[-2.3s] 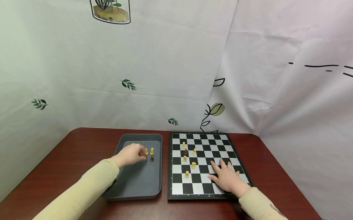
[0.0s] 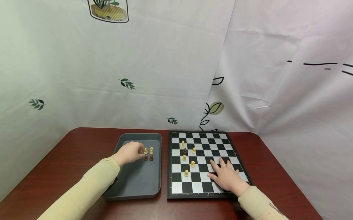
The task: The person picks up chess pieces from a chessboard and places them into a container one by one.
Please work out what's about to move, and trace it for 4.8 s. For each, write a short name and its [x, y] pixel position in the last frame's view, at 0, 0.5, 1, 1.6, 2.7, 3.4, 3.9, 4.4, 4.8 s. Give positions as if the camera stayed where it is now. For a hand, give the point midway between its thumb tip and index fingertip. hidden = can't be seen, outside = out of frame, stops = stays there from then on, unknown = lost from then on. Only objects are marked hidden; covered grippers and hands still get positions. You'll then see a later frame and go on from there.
left hand: [141, 156] [145, 155] [153, 154] [167, 157] [184, 173] [185, 175] [185, 176] [185, 176] [184, 172]

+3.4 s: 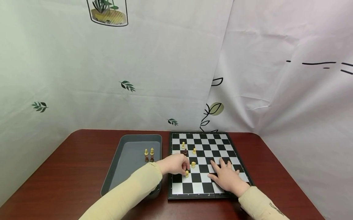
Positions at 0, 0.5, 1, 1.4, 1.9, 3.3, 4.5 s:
cream chess rook: [187, 174] [187, 174] [187, 174] [186, 170] [179, 163] [141, 151] [141, 152]
left hand: [185, 175] [185, 176] [185, 176] [184, 172] [177, 165] [138, 153] [137, 154]

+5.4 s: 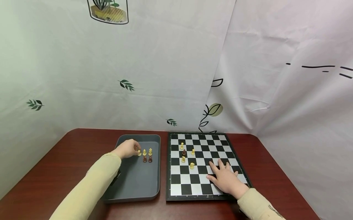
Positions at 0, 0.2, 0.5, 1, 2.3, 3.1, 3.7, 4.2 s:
left hand: [136, 154] [136, 153] [136, 153] [140, 151] [160, 159] [178, 163] [187, 166] [189, 167]

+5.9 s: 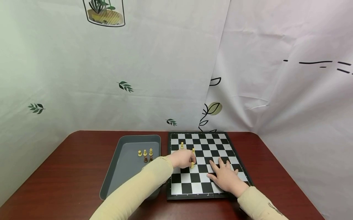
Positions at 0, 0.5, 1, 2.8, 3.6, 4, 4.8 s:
cream chess knight: [192, 165] [192, 164] [189, 162] [142, 159] [138, 160] stops
left hand: [191, 166] [191, 164] [187, 163] [139, 161] [134, 162] stops

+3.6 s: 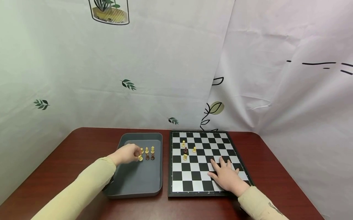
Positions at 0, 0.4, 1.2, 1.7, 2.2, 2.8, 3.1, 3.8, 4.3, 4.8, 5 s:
left hand: [136, 159] [137, 160] [137, 160] [137, 159] [137, 156] [150, 153] [159, 153] [176, 155] [182, 156] stops

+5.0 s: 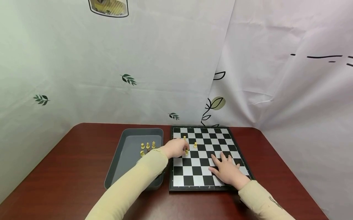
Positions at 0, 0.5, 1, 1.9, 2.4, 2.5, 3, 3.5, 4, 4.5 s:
cream chess pawn: [186, 152] [186, 153] [186, 152] [185, 151] [180, 151] [179, 151] [172, 151] [162, 151] [156, 157] [154, 160]
left hand: [185, 153] [185, 153] [184, 153] [183, 152] [178, 151] [177, 151] [170, 152] [159, 153] [151, 158] [150, 161]

